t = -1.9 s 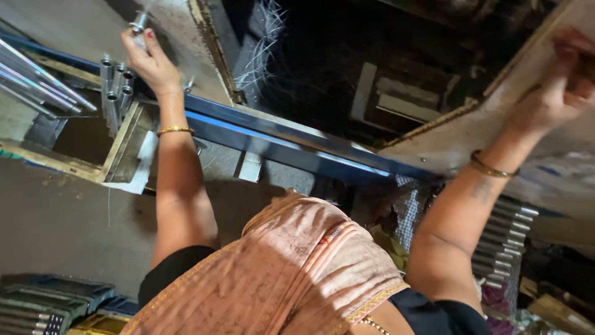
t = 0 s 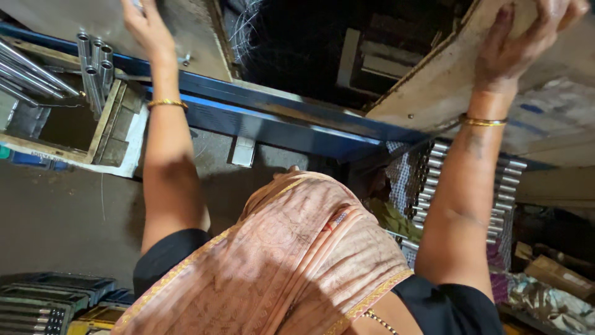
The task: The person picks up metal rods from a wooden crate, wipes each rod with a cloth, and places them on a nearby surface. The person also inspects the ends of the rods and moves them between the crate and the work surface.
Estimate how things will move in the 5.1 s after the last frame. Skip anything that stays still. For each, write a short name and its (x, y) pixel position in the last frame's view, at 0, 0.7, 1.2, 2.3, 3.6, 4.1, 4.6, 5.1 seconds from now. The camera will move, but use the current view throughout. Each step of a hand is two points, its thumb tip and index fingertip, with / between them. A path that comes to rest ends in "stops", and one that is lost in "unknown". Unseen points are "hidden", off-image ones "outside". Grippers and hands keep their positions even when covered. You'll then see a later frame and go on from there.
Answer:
beige sliding machine door with handle: (125, 26) (213, 9) (285, 9) (279, 49) (320, 99) stops
cream cloth with pink border: hidden hidden (462, 242) (462, 242) (474, 251) (530, 269) (455, 230) (477, 237)
left hand: outside (282, 48)/(278, 50) (360, 80)/(351, 76) (362, 89)/(356, 69) (366, 223)/(369, 216) (404, 226)/(406, 210) (458, 211)/(458, 188) (455, 202)/(462, 184)
right hand: (510, 12)/outside (504, 20)/outside (503, 33)/(534, 1) (417, 71)/(453, 51) (453, 240)/(460, 235) (532, 252)/(552, 241) (532, 228)/(523, 197) (426, 200)/(469, 179)

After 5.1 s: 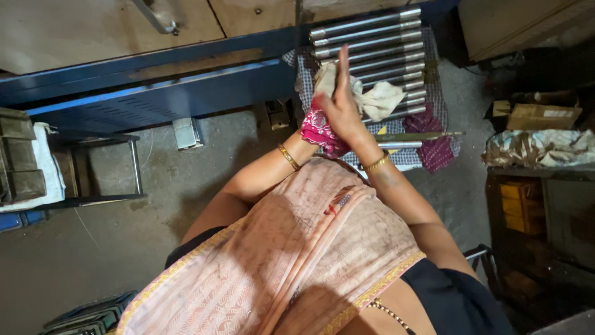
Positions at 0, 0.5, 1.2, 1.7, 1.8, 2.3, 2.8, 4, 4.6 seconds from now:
cream cloth with pink border: (344, 107) (351, 91) (317, 77) (340, 86) (336, 87) (290, 95) (301, 112) (337, 151) (294, 116)
hollow steel tube: (390, 145) (390, 145) (390, 145) (390, 145) (390, 145) (390, 145) (384, 137) hidden (322, 161)
left hand: (361, 85)/(358, 63) (361, 81)/(361, 61) (324, 52)/(330, 37) (349, 78)/(352, 69) (350, 74)/(350, 66) (304, 66)/(303, 64) (311, 109)/(313, 91) (344, 141)/(340, 136) (278, 94)/(299, 92)
right hand: (316, 96)/(342, 52) (358, 78)/(332, 77) (386, 76)/(367, 57) (334, 97)/(333, 58) (326, 100)/(333, 58) (376, 129)/(380, 121) (379, 142)/(376, 134) (338, 161)/(346, 148) (350, 175)/(358, 172)

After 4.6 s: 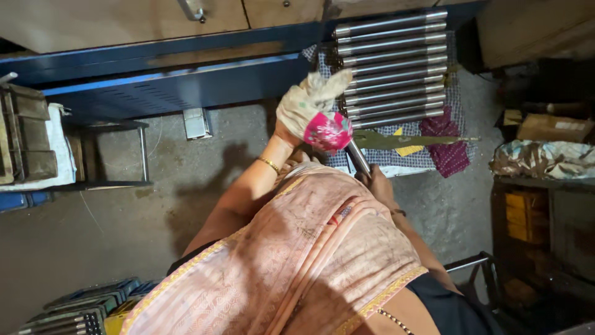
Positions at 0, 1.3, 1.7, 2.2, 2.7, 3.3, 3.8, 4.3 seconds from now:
cream cloth with pink border: (316, 112) (338, 65) (341, 33) (311, 37) (316, 35) (310, 35) (335, 67) (385, 112)
hollow steel tube: (356, 156) (344, 85) (353, 86) (336, 101) (341, 93) (352, 85) (336, 121) (341, 55)
left hand: (297, 89)/(317, 89) (346, 61)/(348, 44) (348, 31)/(348, 13) (325, 29)/(322, 14) (330, 18)/(327, 6) (330, 11)/(330, 3) (317, 18)/(331, 36) (393, 92)/(397, 83)
right hand: (360, 175)/(368, 172) (350, 131)/(357, 124) (362, 132)/(360, 134) (360, 140)/(358, 143) (357, 135)/(370, 128) (365, 144)/(370, 140) (366, 157)/(364, 154) (367, 132)/(377, 91)

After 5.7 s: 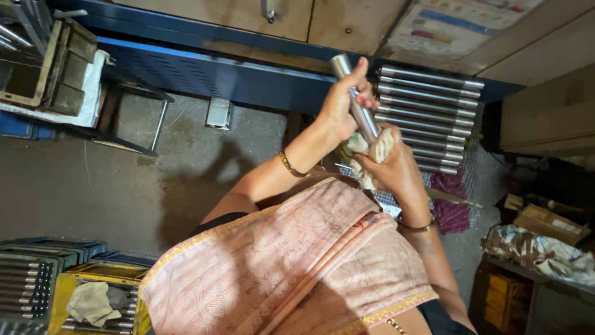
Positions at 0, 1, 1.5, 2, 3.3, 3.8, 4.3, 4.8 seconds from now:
cream cloth with pink border: (374, 154) (394, 188) (452, 130) (416, 124) stops
hollow steel tube: (360, 107) (324, 105) (314, 107) (304, 99) hidden hidden (431, 67) (436, 125)
thin cleaning rod with green rag: (430, 193) (430, 193) (430, 193) (406, 182) (414, 122) (413, 123) (426, 125) (464, 113)
left hand: (365, 61)/(357, 88) (289, 56)/(286, 76) (297, 69)/(289, 81) (294, 65)/(283, 79) unknown
right hand: (358, 159)/(379, 128) (394, 166)/(388, 162) (447, 126)/(484, 123) (421, 180)/(426, 187) (396, 145)/(401, 134) (393, 143)/(402, 131) (410, 106)/(448, 66) (399, 129)/(419, 118)

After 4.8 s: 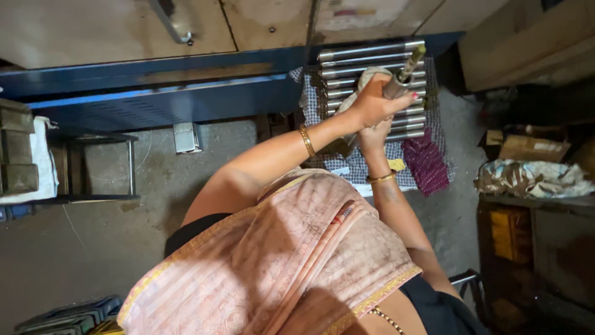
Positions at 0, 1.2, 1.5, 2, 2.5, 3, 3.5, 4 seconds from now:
hollow steel tube: (386, 98) (391, 131) (363, 147) (261, 172) (194, 151) (198, 150) (166, 167) (113, 187)
thin cleaning rod with green rag: (390, 93) (397, 133) (388, 147) (370, 165) (371, 167) (300, 173) stops
left hand: (412, 98)/(393, 106) (395, 139)/(393, 131) (362, 153)/(359, 149) (282, 182)/(280, 175) (205, 159)/(199, 154) (209, 147)/(204, 136) (176, 163)/(171, 153) (120, 183)/(111, 180)
right hand: (355, 109)/(371, 93) (459, 111)/(445, 95) (429, 126)/(413, 129) (429, 154)/(418, 152) (423, 148)/(418, 150) (360, 99)/(362, 91) (280, 98)/(278, 100) (239, 116)/(240, 109)

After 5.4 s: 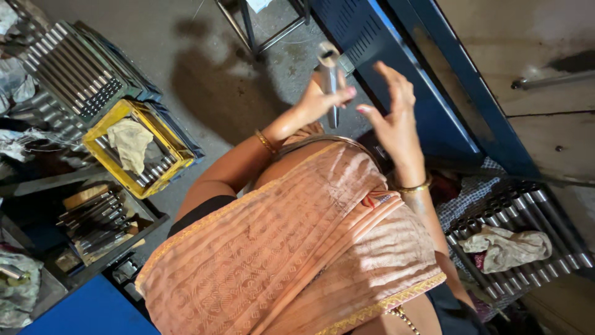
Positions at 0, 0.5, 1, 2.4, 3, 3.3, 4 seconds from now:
hollow steel tube: (330, 86) (325, 73) (346, 101) (379, 151) (393, 148) (393, 119) (408, 170)
left hand: (353, 91)/(343, 92) (298, 32)/(302, 48) (348, 79)/(355, 91) (385, 161)/(393, 162) (403, 120)/(407, 143) (379, 83)/(379, 92) (410, 183)/(434, 168)
right hand: (355, 114)/(375, 75) (358, 115)/(372, 88) (327, 111)/(343, 84) (366, 158)/(393, 141) (381, 155)/(409, 139) (411, 158)/(431, 150) (401, 139)/(402, 129)

